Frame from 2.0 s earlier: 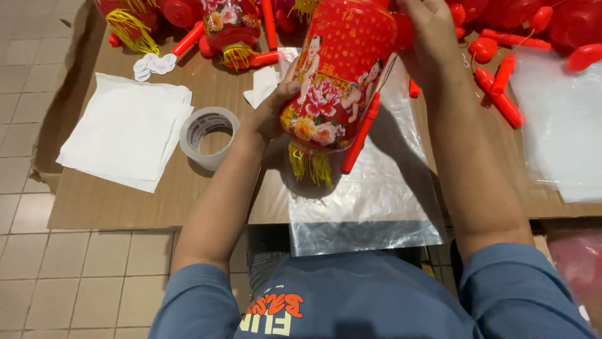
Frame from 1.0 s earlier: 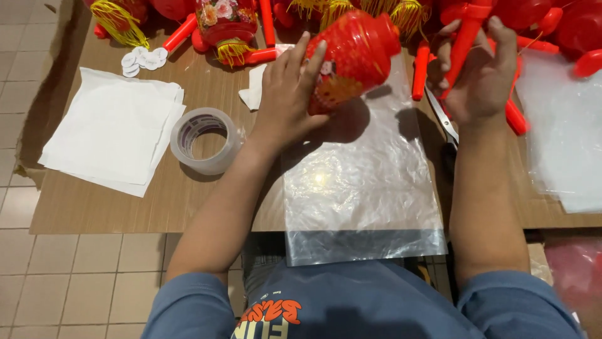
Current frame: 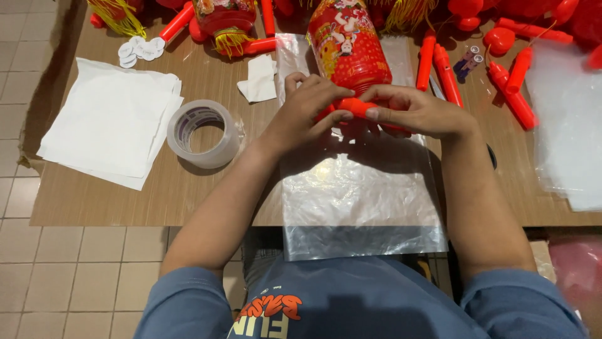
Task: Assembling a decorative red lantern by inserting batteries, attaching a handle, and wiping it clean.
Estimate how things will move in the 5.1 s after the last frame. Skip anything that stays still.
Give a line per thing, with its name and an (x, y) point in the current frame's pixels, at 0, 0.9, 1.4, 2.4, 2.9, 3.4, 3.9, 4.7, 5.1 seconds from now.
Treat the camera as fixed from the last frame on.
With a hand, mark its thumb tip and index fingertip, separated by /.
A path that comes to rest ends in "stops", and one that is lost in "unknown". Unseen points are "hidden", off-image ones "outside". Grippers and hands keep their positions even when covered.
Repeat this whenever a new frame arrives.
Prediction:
red tubular battery handle: (376, 113) (361, 99) (354, 99) (347, 92) (344, 88) (356, 80) (386, 59) (352, 107) (364, 114)
red screw cap of the handle: (350, 106) (322, 90) (315, 89) (311, 85) (308, 87) (319, 77) (346, 116) hidden hidden
left hand: (352, 117)/(353, 95) (331, 80)/(319, 99) (326, 74)/(311, 105) (330, 77)/(312, 95) (323, 73)/(309, 104) (334, 82)/(325, 68) (357, 128)/(345, 120) (366, 131)/(362, 124) (367, 144)/(343, 132)
right hand: (370, 115)/(359, 114) (353, 111)/(352, 92) (347, 110)/(348, 90) (345, 108)/(348, 84) (347, 96)/(347, 78) (357, 94)/(359, 71) (374, 68)/(380, 52) (370, 100)/(365, 70) (461, 60)/(474, 49)

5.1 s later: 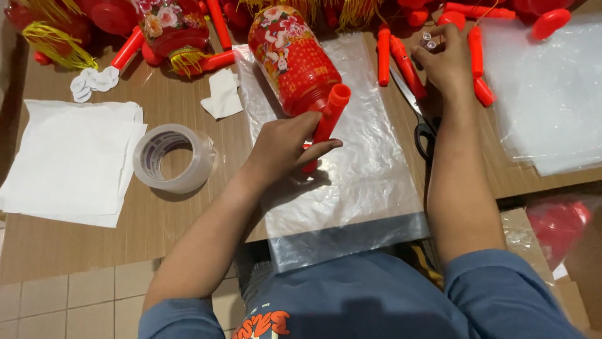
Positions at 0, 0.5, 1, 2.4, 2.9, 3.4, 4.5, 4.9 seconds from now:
red tubular battery handle: (329, 117) (330, 116) (333, 119) (327, 112) (331, 100) (314, 118) (345, 93) (354, 99)
red screw cap of the handle: hidden hidden hidden hidden (286, 125) (290, 118) (280, 98) (285, 124)
pair of AA batteries: (429, 42) (422, 28) (367, 83) (343, 82) (336, 69) (303, 103) (328, 70) (348, 76)
left hand: (338, 146)/(312, 137) (337, 145)/(314, 135) (336, 147)/(316, 136) (329, 140)/(316, 127) (258, 105)/(281, 74) (266, 109)/(269, 73) (265, 94)/(292, 87) (274, 120)/(304, 124)
right hand: (417, 49)/(427, 37) (412, 23)/(415, 25) (358, 88)/(351, 78) (343, 75)/(334, 55) (325, 92)/(316, 89) (291, 135)/(303, 113) (337, 101)/(343, 78) (356, 104)/(350, 84)

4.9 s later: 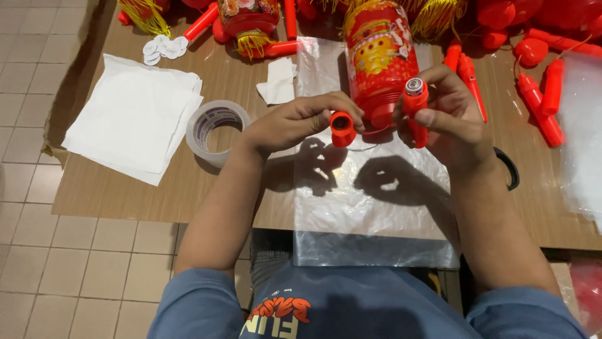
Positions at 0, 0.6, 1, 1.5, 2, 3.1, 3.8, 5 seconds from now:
red tubular battery handle: (416, 111) (411, 110) (406, 112) (406, 113) (403, 113) (407, 115) (419, 115) (419, 112)
red screw cap of the handle: (341, 122) (344, 136) (343, 136) (342, 135) (339, 123) (359, 109) (387, 103) (375, 106)
pair of AA batteries: (415, 87) (409, 88) (402, 90) (400, 91) (397, 92) (406, 100) (431, 78) (433, 86)
left hand: (334, 116)/(360, 125) (339, 129)/(362, 135) (336, 128)/(360, 136) (336, 127)/(360, 135) (336, 107)/(345, 124) (357, 122)/(360, 107) (367, 143)/(360, 104) (356, 112)/(355, 111)
right hand: (418, 117)/(416, 94) (413, 115)/(413, 92) (407, 116)/(408, 94) (405, 116)/(406, 94) (402, 117)/(404, 95) (366, 126)/(375, 93) (401, 108)/(380, 89) (381, 115)/(376, 94)

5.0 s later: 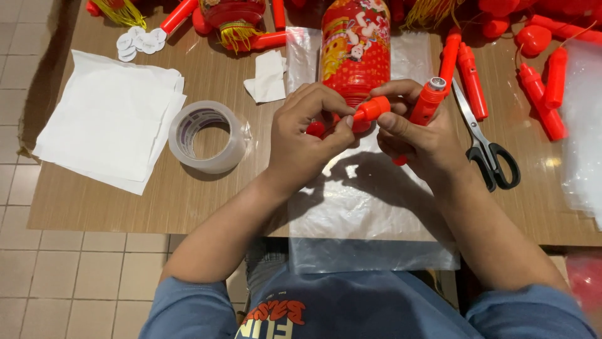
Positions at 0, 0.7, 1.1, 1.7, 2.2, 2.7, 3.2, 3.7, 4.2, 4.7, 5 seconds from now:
left hand: (354, 116)/(353, 115) (356, 112)/(356, 111) (361, 116)/(360, 113) (362, 119)/(364, 114) (359, 116)/(362, 117) (363, 119)/(363, 117) (362, 114)/(364, 113) (363, 119)/(366, 115) (367, 121)/(368, 116) (365, 118)/(366, 115) (369, 122)/(370, 118)
right hand: (380, 117)/(375, 93) (383, 116)/(380, 92) (384, 111)/(380, 90) (389, 105)/(376, 90) (385, 105)/(374, 93) (389, 102)/(374, 93) (384, 100)/(370, 91) (386, 99)/(370, 91) (389, 98)/(376, 90) (385, 100)/(375, 92) (390, 97)/(377, 92)

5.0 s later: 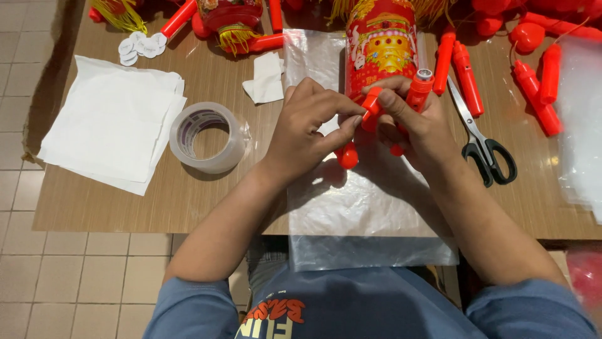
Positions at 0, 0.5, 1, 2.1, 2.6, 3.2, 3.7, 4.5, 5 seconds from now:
red tubular battery handle: (414, 104) (411, 104) (416, 107) (417, 111) (403, 120) (393, 86) (383, 89) (383, 90) (375, 94)
red screw cap of the handle: (372, 101) (368, 103) (383, 100) (371, 108) (356, 99) (344, 85) (345, 90) (344, 88) (340, 94)
pair of AA batteries: (423, 74) (420, 77) (429, 71) (432, 82) (403, 118) (366, 80) hidden hidden hidden
left hand: (363, 118)/(364, 114) (356, 113)/(359, 112) (357, 115)/(364, 110) (370, 131)/(366, 96) (353, 108)/(359, 84) (337, 98)/(347, 65) (341, 102)/(347, 73) (343, 101)/(349, 77) (338, 95)/(338, 93)
right hand: (384, 94)/(372, 90) (378, 98)/(371, 91) (398, 87)/(364, 89) (374, 123)/(375, 91) (365, 107)/(383, 105) (386, 95)/(396, 80) (386, 90)/(378, 89) (381, 95)/(375, 89) (373, 97)/(371, 98)

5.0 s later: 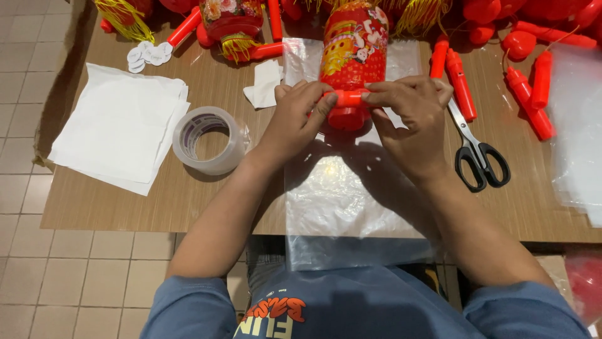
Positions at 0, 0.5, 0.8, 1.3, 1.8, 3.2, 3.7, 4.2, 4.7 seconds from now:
red tubular battery handle: (371, 98) (366, 106) (365, 101) (369, 101) (364, 100) (356, 101) (358, 105) stops
red screw cap of the handle: (338, 98) (331, 106) (334, 101) (331, 89) (327, 87) (321, 88) (326, 93) (333, 94) (336, 83)
left hand: (336, 99)/(336, 97) (325, 88)/(324, 120) (330, 87)/(329, 115) (338, 94)/(338, 75) (334, 94)/(336, 74) (329, 89)/(326, 80) (336, 95)/(333, 84) (338, 102)/(342, 85) (326, 95)/(340, 76)
right hand: (369, 101)/(366, 101) (363, 109)/(359, 114) (364, 109)/(357, 105) (354, 109)/(357, 87) (370, 106)/(365, 90) (372, 87)/(369, 107) (371, 84)/(369, 117) (354, 121)/(355, 93) (350, 120)/(356, 81)

